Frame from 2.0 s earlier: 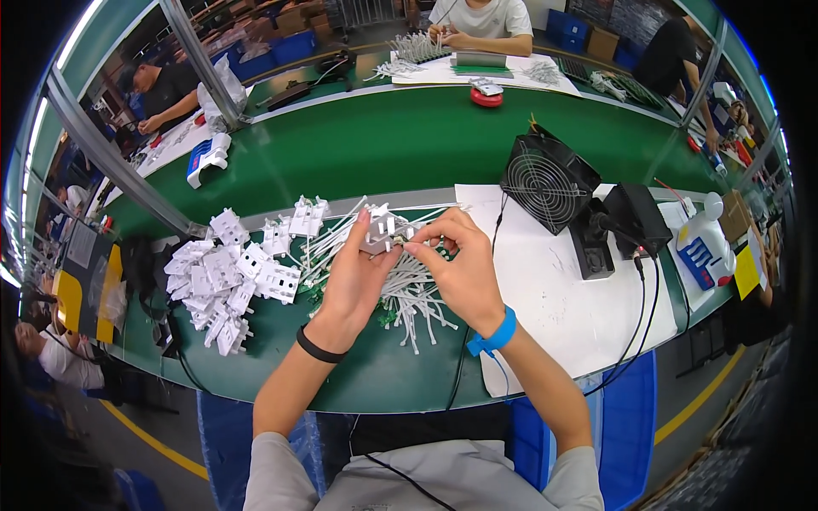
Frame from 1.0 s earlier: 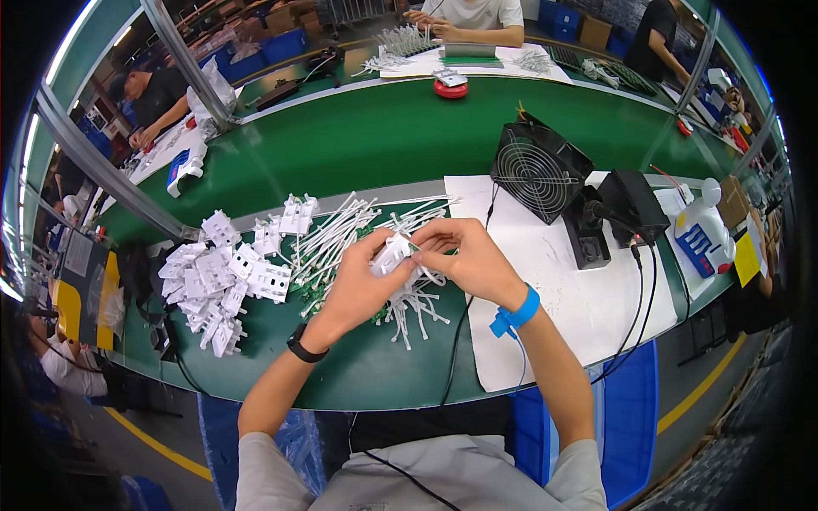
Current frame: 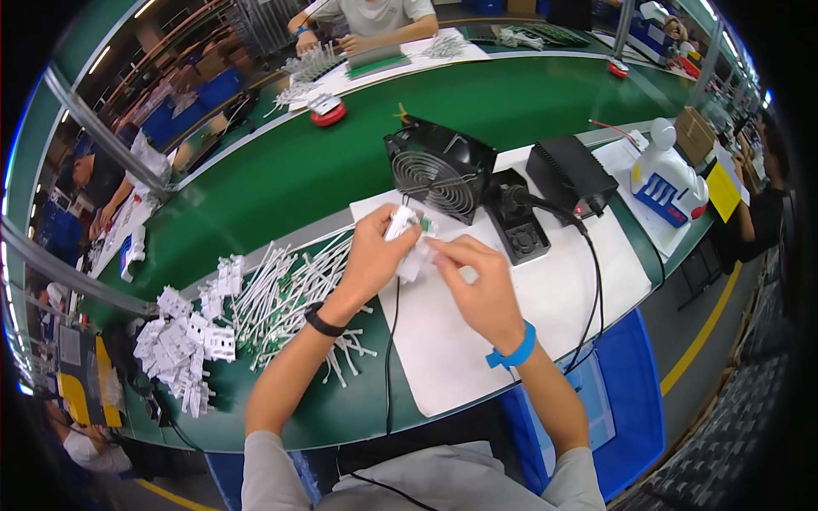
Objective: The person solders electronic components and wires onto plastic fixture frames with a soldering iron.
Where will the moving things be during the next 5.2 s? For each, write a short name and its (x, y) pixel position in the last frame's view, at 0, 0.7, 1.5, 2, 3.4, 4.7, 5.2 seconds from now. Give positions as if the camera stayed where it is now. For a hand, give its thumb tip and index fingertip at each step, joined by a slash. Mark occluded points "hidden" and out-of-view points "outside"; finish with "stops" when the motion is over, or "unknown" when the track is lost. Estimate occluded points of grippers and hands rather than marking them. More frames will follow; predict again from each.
white plastic fixture frame: (408, 238) (458, 272) (453, 279) (437, 287) (438, 289) hidden (434, 281)
green circuit board with white wire: (423, 226) (470, 272) (460, 269) (449, 286) (450, 287) hidden (446, 275)
black soldering iron: (543, 204) (550, 214) (573, 263) (532, 275) (530, 279) (524, 291) (534, 281)
left hand: (418, 231)/(418, 220) (461, 273)/(456, 250) (450, 300)/(446, 265) (426, 309)/(446, 279) (424, 308)/(445, 281) unknown
right hand: (444, 256)/(440, 249) (528, 199)/(536, 204) (560, 243)/(568, 250) (523, 260)/(529, 270) (528, 265)/(532, 273) (504, 284)/(513, 288) (527, 267)/(533, 275)

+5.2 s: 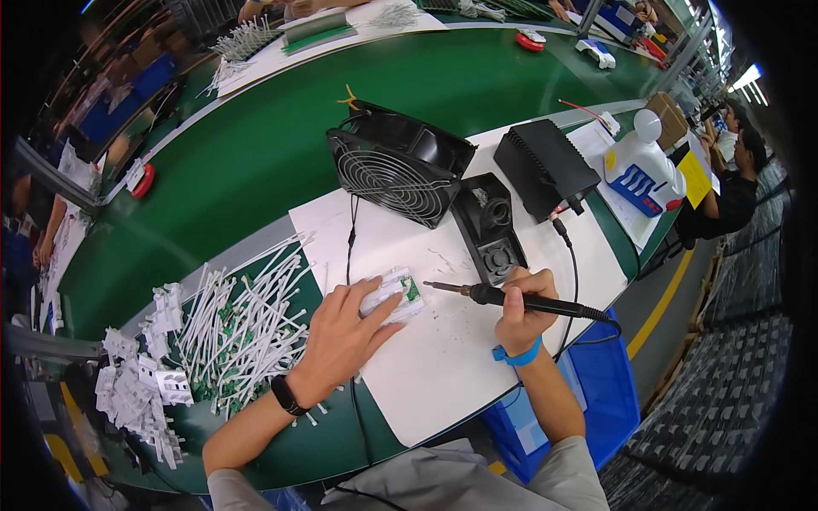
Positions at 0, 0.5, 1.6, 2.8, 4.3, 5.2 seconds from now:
white plastic fixture frame: (395, 296) (396, 296) (397, 295) hidden (262, 255) (157, 335)
black soldering iron: (516, 300) (489, 308) (467, 327) (494, 319) (516, 222) (516, 222)
right hand: (508, 285)/(513, 290) (464, 296)/(479, 297) (452, 309)/(468, 313) (478, 302)/(496, 308) (526, 244)/(529, 238) (518, 267)/(516, 279)

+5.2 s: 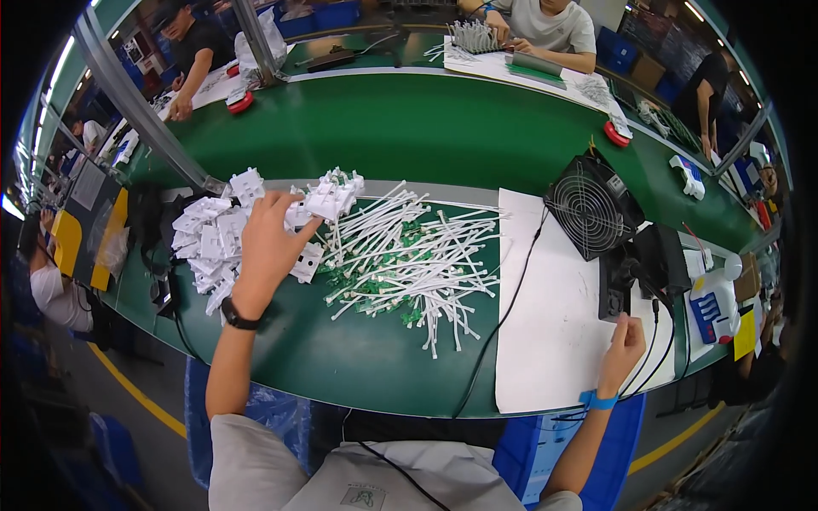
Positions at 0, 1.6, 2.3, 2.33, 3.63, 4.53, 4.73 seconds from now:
white plastic fixture frame: (320, 204) (328, 214) stops
white plastic fixture frame: (304, 262) (304, 262) (303, 282) (304, 284) (365, 283) (407, 267) (436, 267)
green circuit board with white wire: hidden hidden hidden hidden (397, 280) (436, 271) (468, 273)
left hand: (313, 222)/(298, 201) (322, 261)/(327, 232) (313, 296)/(298, 251) (313, 297)/(297, 252) (387, 282)/(367, 264) (425, 272)/(410, 255) (441, 275)/(436, 250)
right hand: (623, 316)/(615, 326) (361, 246)/(364, 241) (437, 251)/(439, 246) (440, 250)/(443, 245) (412, 289)/(414, 286) (441, 279)/(454, 276) (467, 284)/(480, 275)

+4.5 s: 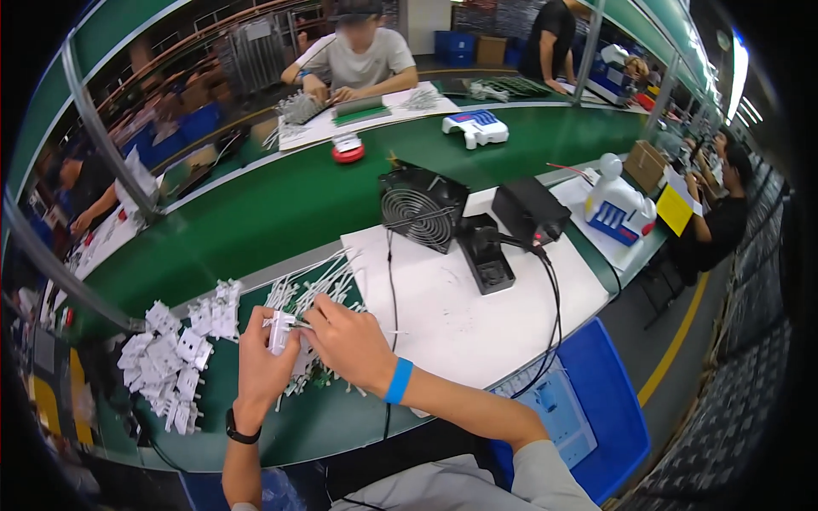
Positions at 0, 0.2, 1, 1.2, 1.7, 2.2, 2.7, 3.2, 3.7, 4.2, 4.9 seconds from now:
black soldering iron: (510, 240) (510, 240) (510, 240) (510, 240) (510, 240) (505, 244) (515, 247) (517, 246) (521, 242) (514, 227) (541, 277)
white plastic fixture frame: (279, 331) (302, 322) (375, 264) (396, 261) (417, 306) (440, 311) (439, 301) (437, 299) (438, 294) (437, 293) (435, 288)
green circuit board with white wire: (298, 324) (322, 316) (395, 260) (414, 260) (426, 292) (448, 304) (444, 295) stops
left hand: (295, 329)/(279, 321) (312, 326)/(299, 309) (382, 261)/(373, 251) (402, 261)/(396, 253) (421, 298)/(417, 282) (446, 311)/(445, 290) (439, 302)/(439, 271) (432, 322)/(430, 280) (434, 315)/(430, 279) (435, 316)/(432, 275) (428, 314)/(437, 282)
right hand: (306, 329)/(314, 322) (327, 324)/(333, 313) (406, 302)/(409, 271) (412, 306)/(416, 273) (490, 297)/(487, 302) (490, 237)/(499, 238) (496, 235)/(501, 238) (499, 233)/(505, 243) (503, 226)/(510, 241) (498, 213)/(503, 221) (533, 260)/(535, 266)

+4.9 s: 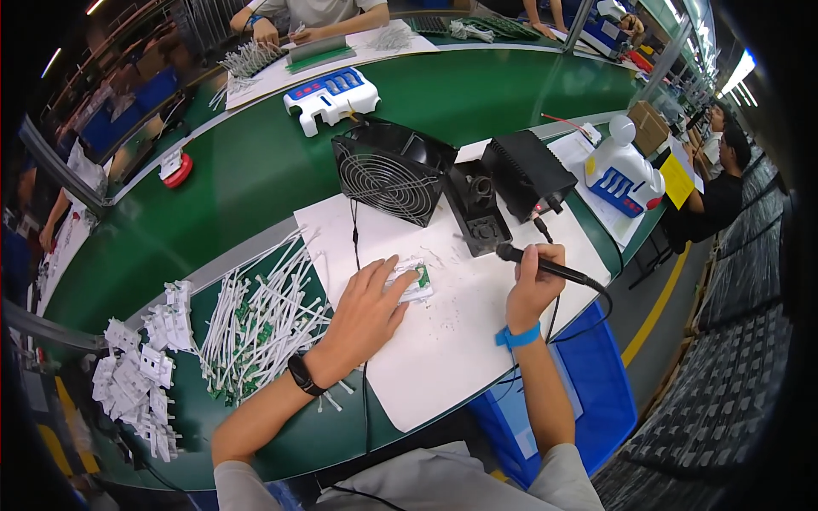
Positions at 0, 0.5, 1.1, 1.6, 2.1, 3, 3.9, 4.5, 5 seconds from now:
black soldering iron: (539, 263) (509, 271) (505, 272) (508, 284) (507, 287) (510, 260) (488, 279) (506, 284) (500, 282)
green circuit board with white wire: (422, 276) (422, 278) (420, 279) (418, 279) (418, 279) (420, 258) stops
right hand: (531, 241)/(532, 249) (494, 256)/(503, 267) (489, 257)/(500, 269) (487, 268)/(500, 281) (479, 273)/(495, 285) (494, 257)/(505, 255) (467, 271)/(478, 273) (488, 270)/(501, 277) (485, 269)/(499, 277)

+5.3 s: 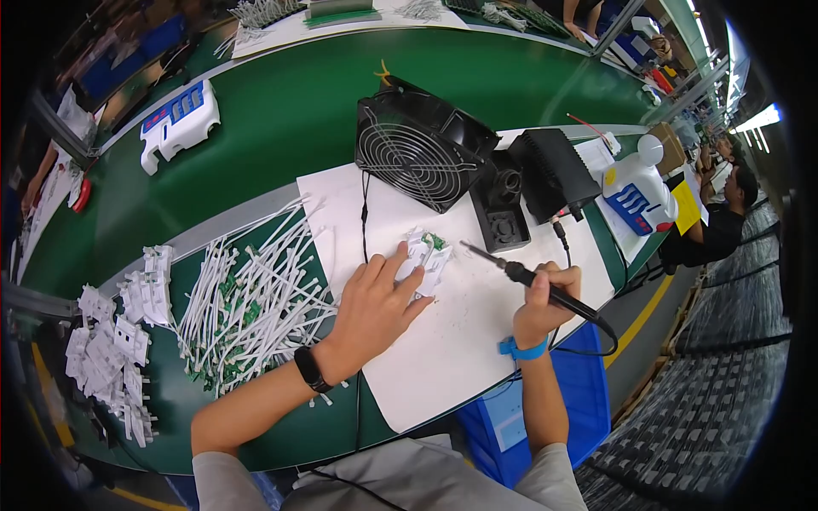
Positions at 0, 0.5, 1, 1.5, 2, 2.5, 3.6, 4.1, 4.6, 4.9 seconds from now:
black soldering iron: (542, 286) (542, 200) (539, 199) (534, 188) stops
white plastic fixture frame: (426, 262) (423, 263) (421, 260) (422, 262) (131, 293) (154, 323) (160, 339) (160, 339) (160, 339) hidden
green circuit board with white wire: (435, 241) (428, 243) (426, 238) (430, 244) hidden hidden (149, 322) (149, 322) hidden hidden
white plastic fixture frame: (130, 340) (130, 340) (130, 340) (130, 340) (130, 340) (130, 340) (104, 331) (100, 321) (96, 330) (116, 315)
green circuit board with white wire: hidden hidden hidden hidden hidden hidden hidden (182, 323) (208, 207) (260, 268)
left hand: (423, 300)/(417, 271) (419, 298)/(415, 271) (417, 295)/(411, 268) (410, 288)/(402, 262) (151, 302)/(134, 286) (171, 326)/(147, 309) (118, 330)/(84, 315) (103, 330)/(81, 302) (106, 350)/(86, 299) (126, 340)/(108, 284)
right hand: (538, 267)/(544, 280) (520, 183)/(525, 189) (503, 197)/(517, 198) (495, 238)/(492, 251) (519, 242)/(509, 263) (526, 241)/(509, 264) (194, 342)/(187, 337) (187, 319)/(183, 306) (233, 237)/(242, 226) (282, 273)/(286, 267)

